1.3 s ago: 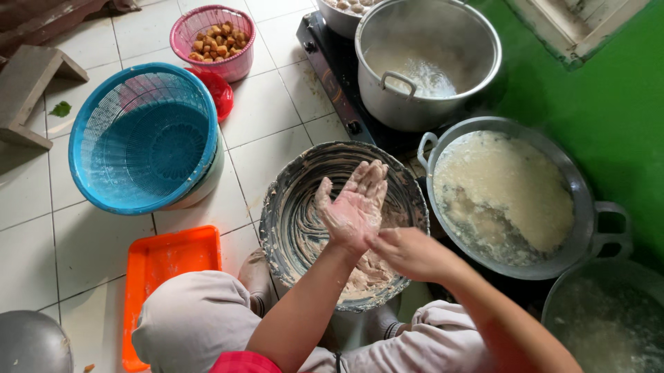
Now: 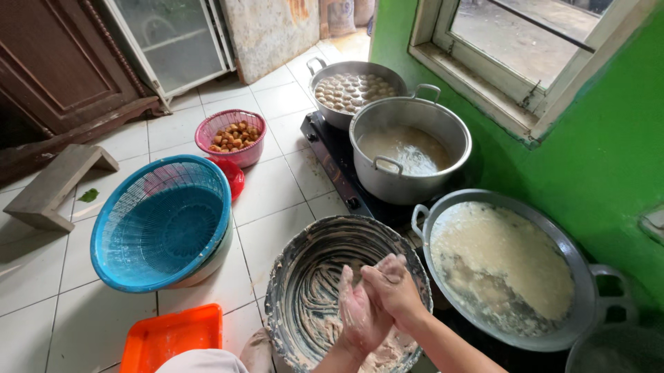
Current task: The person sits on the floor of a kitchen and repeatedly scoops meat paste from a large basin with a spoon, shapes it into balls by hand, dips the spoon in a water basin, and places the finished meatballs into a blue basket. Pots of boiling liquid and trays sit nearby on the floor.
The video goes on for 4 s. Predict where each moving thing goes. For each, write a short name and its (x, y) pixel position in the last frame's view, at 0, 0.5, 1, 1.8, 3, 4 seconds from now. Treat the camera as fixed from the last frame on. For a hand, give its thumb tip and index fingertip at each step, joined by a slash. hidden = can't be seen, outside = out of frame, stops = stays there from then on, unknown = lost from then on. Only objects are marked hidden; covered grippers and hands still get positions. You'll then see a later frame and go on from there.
left hand: (347, 267)/(392, 257) (355, 261)/(368, 267) (391, 283)/(369, 259) (384, 294)/(388, 292) (320, 239)/(315, 230) (301, 264)/(297, 252)
right hand: (368, 267)/(369, 275) (381, 258)/(382, 285) (372, 273)/(376, 278) (378, 316)/(369, 254) (438, 346)/(440, 297) (398, 372)/(393, 328)

